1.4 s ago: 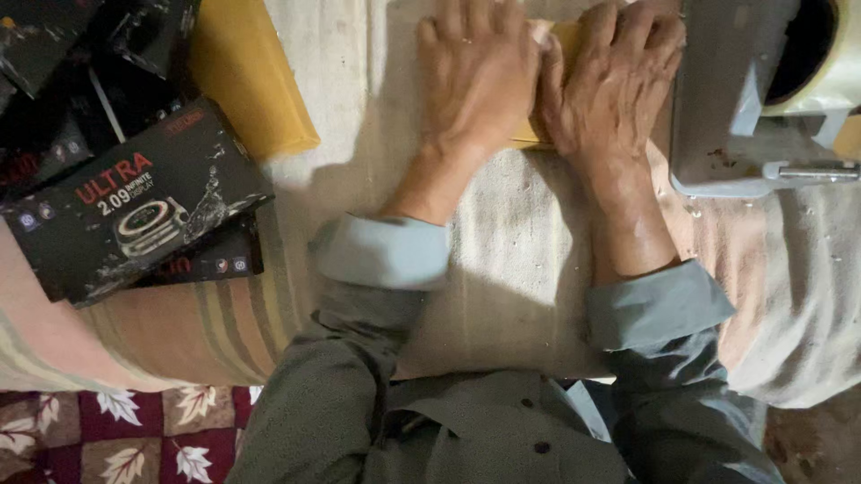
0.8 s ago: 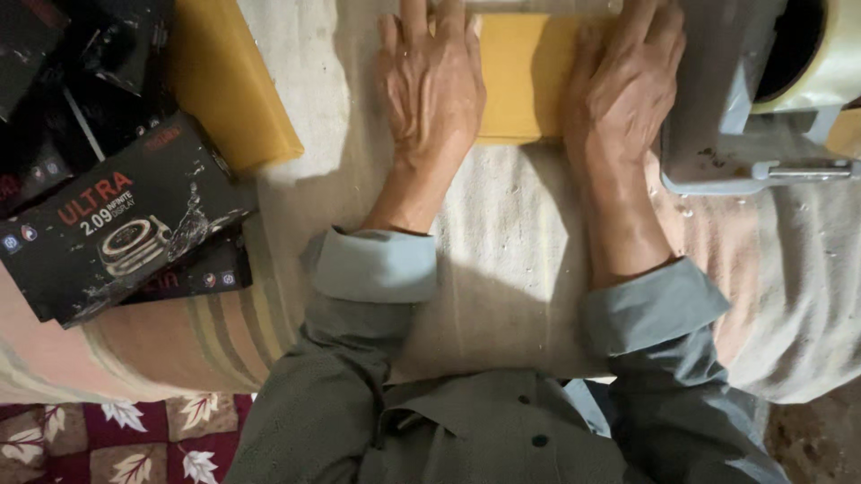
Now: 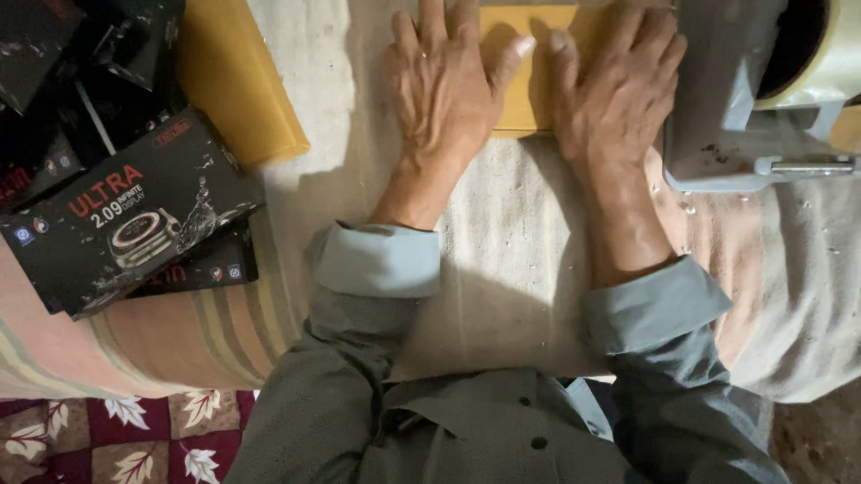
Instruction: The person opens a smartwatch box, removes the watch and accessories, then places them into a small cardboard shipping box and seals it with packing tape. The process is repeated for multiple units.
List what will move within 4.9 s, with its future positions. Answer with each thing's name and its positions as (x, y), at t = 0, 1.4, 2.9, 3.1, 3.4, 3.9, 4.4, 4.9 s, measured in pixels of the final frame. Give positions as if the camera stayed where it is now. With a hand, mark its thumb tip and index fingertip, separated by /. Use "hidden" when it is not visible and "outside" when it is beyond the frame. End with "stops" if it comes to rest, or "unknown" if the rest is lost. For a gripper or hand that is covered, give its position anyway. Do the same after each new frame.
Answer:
black ULTRA smartwatch box lid: (132, 212) (132, 212) (132, 212) (132, 212) (132, 212) (132, 212) outside (445, 47)
left hand: (504, 37)/(470, 2) (481, 143)/outside (522, 10)/outside (527, 12)/(522, 5) (530, 10)/(517, 14) (511, 9)/outside outside outside/(479, 10)
right hand: (582, 38)/outside (554, 143)/outside unknown

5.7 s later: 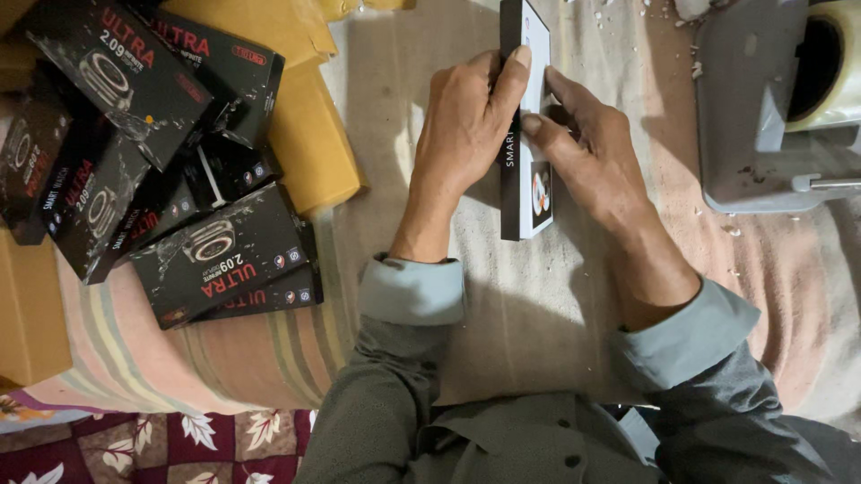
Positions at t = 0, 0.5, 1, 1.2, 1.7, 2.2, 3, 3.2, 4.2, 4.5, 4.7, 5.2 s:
black ULTRA smartwatch box lid: (511, 121) (551, 108) (527, 110) (432, 110) (403, 121) (394, 126) stops
white smartwatch box tray: (535, 121) (587, 110) (646, 108) (612, 106) (647, 82) (517, 125) (449, 123) (485, 134) (503, 133) stops
smartwatch body: hidden hidden hidden hidden (518, 69) (522, 69) (527, 68) (575, 65) (686, 91) (632, 83) (602, 64) (615, 52)
white charging cable: hidden hidden (597, 131) (589, 135) (569, 145) stops
long black ribbed watch strap: hidden hidden (567, 167) (549, 192) stops
left hand: (527, 53)/(511, 89) (581, 86)/(531, 18) (557, 105)/(517, 22) (484, 115)/(438, 32) (462, 111)/(421, 52) (473, 63)/(468, 28) (414, 65)/(410, 60) (456, 80)/(447, 71) (489, 74)/(482, 70) (490, 75)/(484, 67) stops
right hand: (535, 129)/(555, 78) (590, 90)/(571, 101) (688, 88)/(671, 79) (627, 109)/(651, 85) (704, 101)/(699, 116) (629, 105)/(595, 107) (514, 85)/(544, 50) (598, 68)/(579, 61) (791, 15)/(649, 4) (676, 25)/(611, 52) (645, 52)/(606, 34) (601, 61)/(591, 64)

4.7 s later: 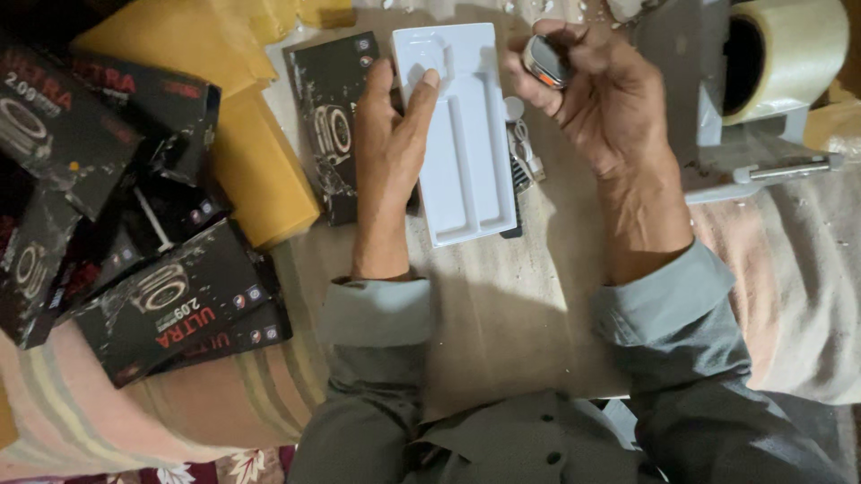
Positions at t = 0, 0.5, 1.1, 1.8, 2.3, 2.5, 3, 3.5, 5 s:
white smartwatch box tray: (456, 134) (458, 138) (490, 170) (502, 155) (516, 156) (507, 147) (404, 122) (405, 124) (431, 118)
smartwatch body: (546, 62) (556, 50) (531, 78) (513, 87) (490, 88) (469, 86) (345, 62) (349, 67) (370, 72)
white charging cable: (523, 140) (523, 140) (523, 140) (523, 140) (523, 140) (523, 140) (523, 140) (524, 121) (427, 151)
left hand: (433, 76)/(427, 68) (435, 80)/(431, 66) (472, 102)/(473, 111) (466, 87)/(471, 96) (465, 92)/(484, 99) (446, 85)/(468, 97) (347, 75)/(353, 71) (339, 79)/(346, 69) (347, 71)/(361, 56)
right hand: (587, 48)/(548, 32) (544, 59)/(535, 62) (550, 59)/(546, 88) (522, 88)/(535, 65) (509, 91)/(520, 77) (522, 111)/(513, 86) (565, 68)/(570, 59) (527, 129)/(537, 124) (555, 85)/(566, 97)

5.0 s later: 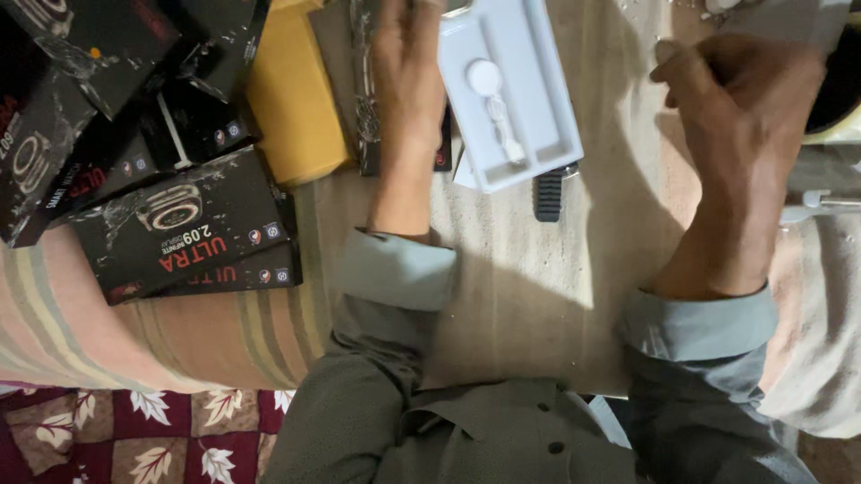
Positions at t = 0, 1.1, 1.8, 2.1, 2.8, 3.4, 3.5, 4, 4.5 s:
white smartwatch box tray: (507, 74) (534, 96) (554, 93) (552, 90) (510, 80) (524, 93) (523, 94) (546, 103) (579, 124)
smartwatch body: (456, 5) hidden hidden hidden (449, 13) (479, 13) (478, 14) (514, 22) (558, 50)
white charging cable: (495, 110) (516, 132) (540, 113) (533, 124) (509, 110) (517, 129) (516, 131) (532, 149) (563, 173)
long black ribbed watch strap: (548, 195) (610, 98) hidden hidden (623, 88) (634, 102) (634, 105) (647, 104) (622, 142)
short black watch strap with buckle: (569, 169) (635, 48) hidden hidden hidden hidden hidden (664, 37) (643, 69)
left hand: outside (468, 16)/(472, 21) (484, 15)/(483, 10) (490, 20)/(485, 6) (423, 5)/(437, 12) (450, 9)/(464, 9) (452, 9)/(465, 10) (498, 23)/(505, 29) (543, 50)/(543, 59)
right hand: (658, 61)/(661, 79) (603, 101)/(622, 86) (548, 136)/(555, 131) (553, 124)/(564, 123) (606, 97)/(650, 94) (626, 106)/(656, 89) (624, 108)/(660, 84) (665, 77)/(687, 63) (635, 122)/(642, 126)

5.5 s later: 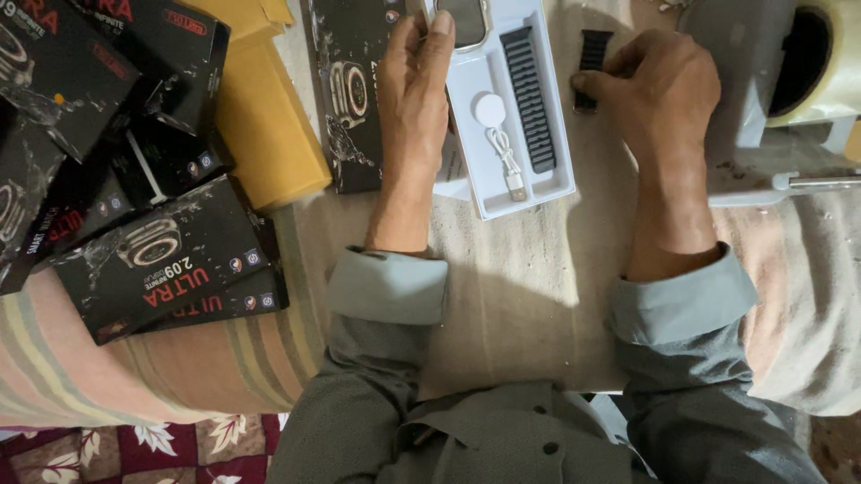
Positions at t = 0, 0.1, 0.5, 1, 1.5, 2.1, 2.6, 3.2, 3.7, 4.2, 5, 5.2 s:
white smartwatch box tray: (500, 100) (501, 98) (498, 98) (490, 92) (496, 96) (507, 101) (523, 101) (464, 68) (421, 47) (609, 68) (687, 11) outside
smartwatch body: (463, 20) (464, 18) (459, 20) (453, 13) (459, 16) (471, 20) (484, 20) hidden hidden hidden hidden hidden
white charging cable: (499, 144) (500, 143) (496, 143) (487, 133) (491, 137) (502, 148) (512, 147) (450, 112) (413, 81) (565, 85) (637, 5) outside
long black ribbed watch strap: (529, 101) (530, 100) (526, 100) (516, 88) (520, 94) (532, 103) (548, 95) (493, 73) (451, 40) (638, 78) (698, 28) (664, 8)
short black watch strap with buckle: (591, 70) (592, 69) (595, 52) (570, 89) (570, 95) (536, 105) (555, 134) (497, 110) (464, 72) (626, 121) (669, 45) (642, 18)
white paper leaflet with QR codes: (452, 175) (452, 175) (452, 175) (452, 175) (452, 175) (452, 175) (452, 175) (452, 175) (452, 175) (452, 175) (542, 122) (546, 119)
left hand: (441, 22)/(452, 36) (443, 24)/(454, 37) (444, 19)/(453, 33) (424, 9)/(441, 10) (433, 9)/(443, 39) (452, 24)/(463, 35) (457, 23)/(473, 44) (428, 26)/(440, 12) (361, 0)/outside (483, 80)/(444, 83) (504, 140)/(480, 81) (491, 135)/(476, 106)
right hand: (587, 81)/(616, 69) (587, 80)/(617, 62) (615, 50)/(621, 62) (630, 39)/(622, 49) (575, 89)/(590, 81) (551, 101)/(570, 92) (559, 78)/(553, 77) (557, 59)/(534, 97) (483, 90)/(505, 90) (694, 28)/(678, 36) outside/(779, 4) outside

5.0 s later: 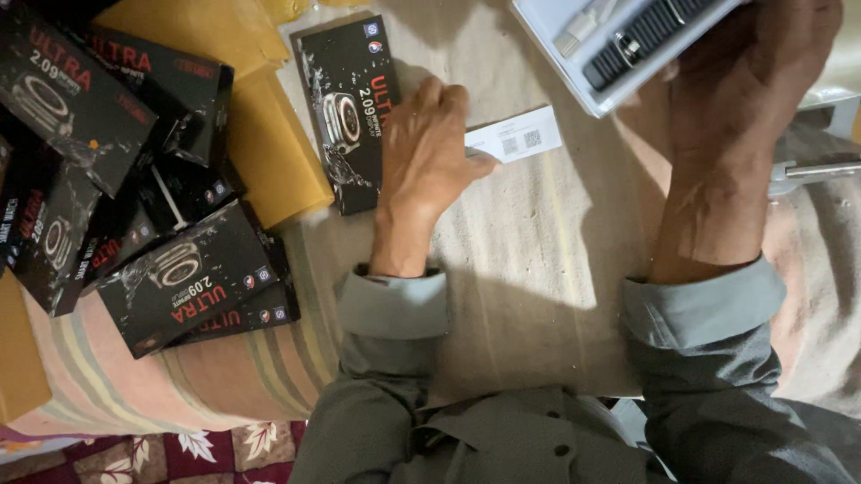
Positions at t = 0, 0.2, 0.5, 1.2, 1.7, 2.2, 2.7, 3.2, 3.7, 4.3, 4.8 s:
black ULTRA smartwatch box lid: (350, 114) (350, 114) (350, 114) (350, 114) (350, 114) (371, 101) (449, 75) (813, 233) (705, 175) (602, 101) (606, 111)
white smartwatch box tray: (639, 20) (611, 7) outside (781, 113) (805, 144) (776, 174) (746, 191) (740, 244) hidden hidden hidden
white charging cable: (592, 20) outside outside hidden hidden hidden hidden hidden hidden hidden hidden
long black ribbed watch strap: (652, 34) (613, 21) (635, 5) (707, 157) (727, 190) (709, 224) (691, 243) hidden hidden hidden hidden
short black watch strap with buckle: (622, 54) (588, 34) (580, 24) (654, 176) (676, 215) (661, 247) (642, 271) hidden hidden hidden hidden
white paper leaflet with QR codes: (509, 137) (515, 134) (502, 112) hidden outside hidden outside hidden hidden hidden hidden
left hand: (493, 154)/(464, 104) (480, 151)/(463, 126) (469, 121)/(460, 105) (668, 81)/(637, 69) (674, 123)/(671, 80) (417, 104)/(354, 76) (485, 115)/outside (696, 289)/(826, 144) (626, 238)/(776, 143) (547, 166)/(558, 76) (415, 94)/(379, 41)
right hand: outside/(725, 3) outside outside (766, 178)/(770, 155) (802, 208)/(789, 187) (793, 236)/(778, 213) (764, 251)/(749, 223) (748, 250)/(737, 214) (734, 217)/(705, 187) (635, 115)/(599, 137) (608, 144)/(588, 167)

